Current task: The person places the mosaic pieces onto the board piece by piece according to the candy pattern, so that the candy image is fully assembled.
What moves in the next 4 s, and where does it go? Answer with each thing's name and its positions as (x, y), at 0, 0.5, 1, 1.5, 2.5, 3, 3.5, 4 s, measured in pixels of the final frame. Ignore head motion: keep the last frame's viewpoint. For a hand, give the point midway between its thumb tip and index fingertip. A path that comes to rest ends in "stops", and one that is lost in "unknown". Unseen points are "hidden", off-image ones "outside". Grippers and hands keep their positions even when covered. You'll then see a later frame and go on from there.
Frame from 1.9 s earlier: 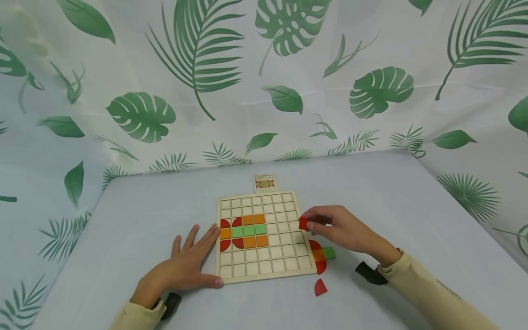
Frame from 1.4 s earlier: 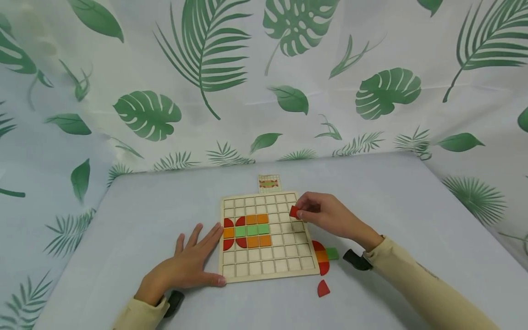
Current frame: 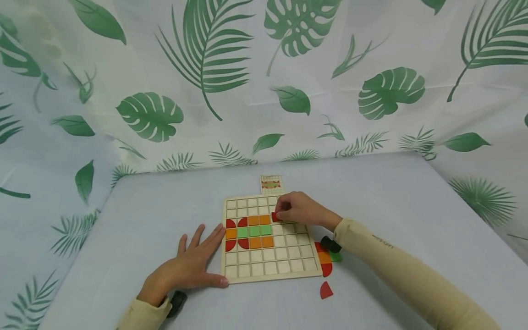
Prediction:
green square tile: (336, 257) (336, 257) (336, 257) (336, 257) (336, 257) (335, 255) (335, 245) (328, 234)
right hand: (286, 215) (286, 217) (286, 217) (292, 215) (335, 240) (341, 253) (342, 244) (336, 232)

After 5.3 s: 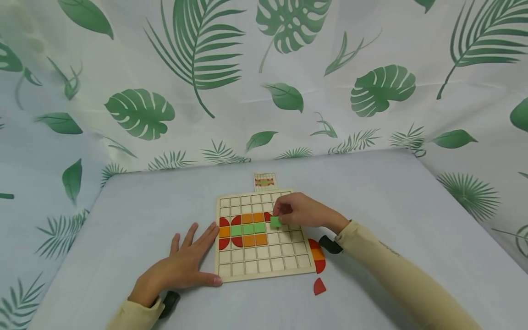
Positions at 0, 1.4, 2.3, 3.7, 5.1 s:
red quarter-circle tile: (318, 287) (318, 287) (318, 287) (318, 287) (311, 276)
right hand: (287, 218) (281, 225) (287, 224) (325, 274) (320, 275)

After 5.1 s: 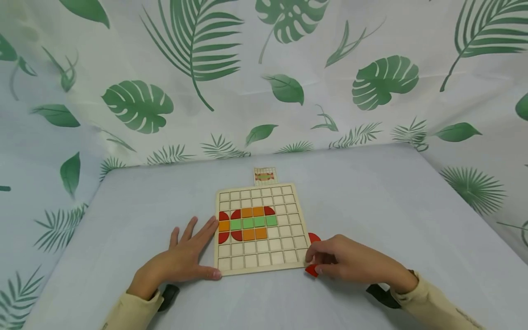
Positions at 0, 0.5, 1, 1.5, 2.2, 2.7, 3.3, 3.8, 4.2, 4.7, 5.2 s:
red quarter-circle tile: (311, 270) (305, 255) (297, 239) (288, 228) (275, 228) stops
right hand: (321, 269) (315, 254) (306, 235) (300, 224) (287, 225) (286, 227) (284, 228) (283, 226) (294, 225) (318, 216) (320, 230)

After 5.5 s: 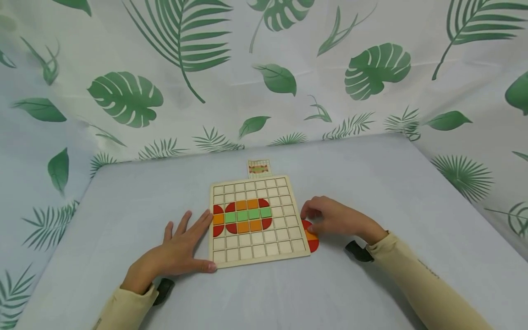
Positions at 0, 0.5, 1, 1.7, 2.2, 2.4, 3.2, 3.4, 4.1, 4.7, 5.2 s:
red quarter-circle tile: (306, 225) (307, 225) (308, 216) (294, 202) (276, 197) (274, 198) stops
right hand: (313, 224) (316, 225) (316, 215) (300, 199) (284, 195) (282, 195) (282, 200) (282, 200) (286, 198) (300, 202) (318, 217)

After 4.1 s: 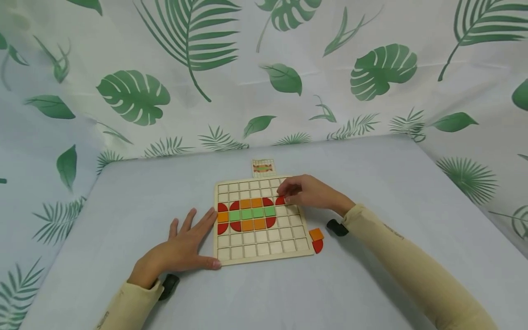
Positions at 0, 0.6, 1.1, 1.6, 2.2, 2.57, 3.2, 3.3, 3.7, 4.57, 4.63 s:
orange square tile: (316, 235) (316, 235) (316, 235) (316, 235) (317, 234) (319, 232) (312, 224) (310, 223) (299, 210) (282, 208) (282, 208)
right hand: (290, 198) (305, 202) (323, 217) (324, 235) (325, 235) (326, 230) (321, 221) (319, 220) (309, 209) (294, 205) (293, 205)

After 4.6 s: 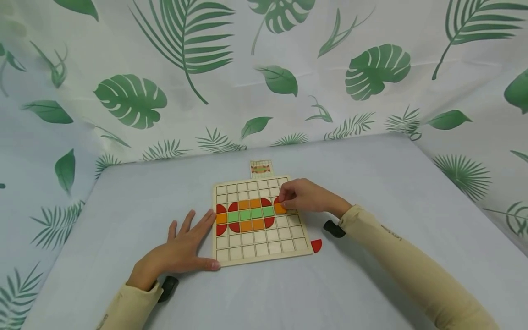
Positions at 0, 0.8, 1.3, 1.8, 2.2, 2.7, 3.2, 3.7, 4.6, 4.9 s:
red quarter-circle tile: (316, 245) (316, 245) (316, 245) (316, 245) (316, 245) (316, 245) (317, 245) (317, 245) (312, 228) (307, 223)
right hand: (291, 205) (290, 208) (290, 208) (300, 213) (320, 229) (325, 242) (328, 244) (327, 243) (324, 228) (319, 222)

